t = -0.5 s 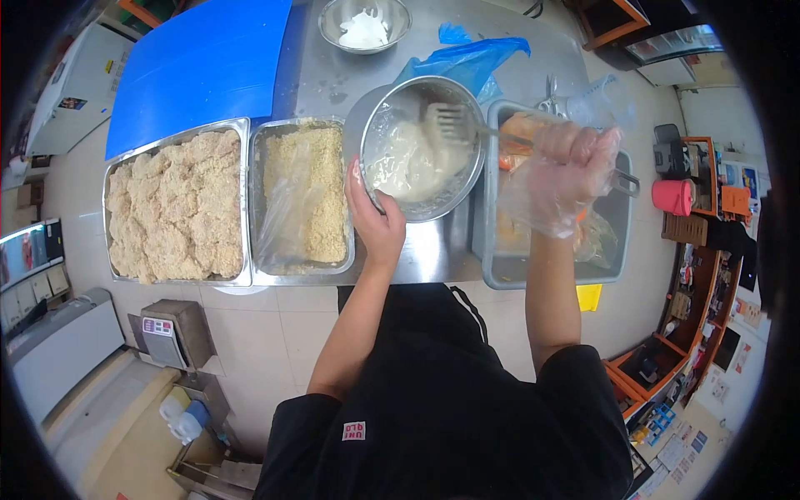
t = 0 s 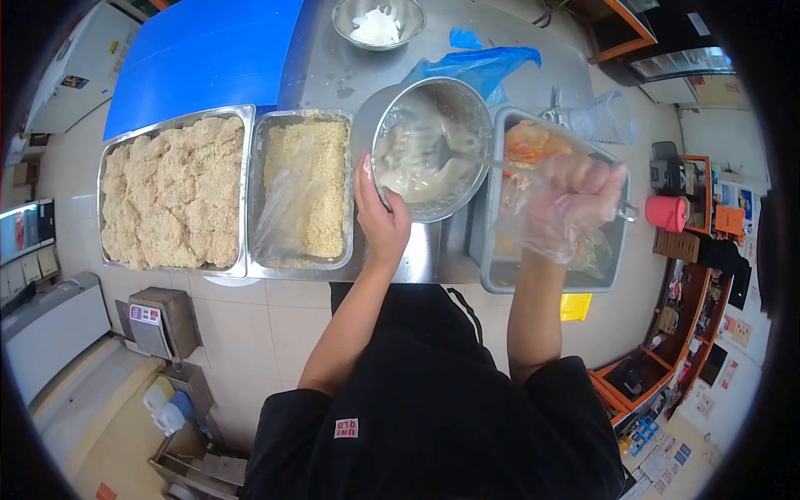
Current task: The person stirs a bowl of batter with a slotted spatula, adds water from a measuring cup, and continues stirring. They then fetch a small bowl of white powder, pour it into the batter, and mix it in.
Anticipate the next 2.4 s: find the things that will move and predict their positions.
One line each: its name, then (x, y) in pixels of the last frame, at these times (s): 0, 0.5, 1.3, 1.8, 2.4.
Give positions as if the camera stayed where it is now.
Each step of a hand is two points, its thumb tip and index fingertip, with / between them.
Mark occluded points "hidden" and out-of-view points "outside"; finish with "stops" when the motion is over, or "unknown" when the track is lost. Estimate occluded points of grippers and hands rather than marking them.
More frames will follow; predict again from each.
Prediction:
slotted metal spatula: (515, 170) (498, 173) (499, 178) (496, 175) (494, 182)
right hand: (620, 165)/(588, 197) (591, 168)/(562, 195) (592, 157)/(564, 191) (593, 160)/(565, 194) (593, 164)/(569, 194)

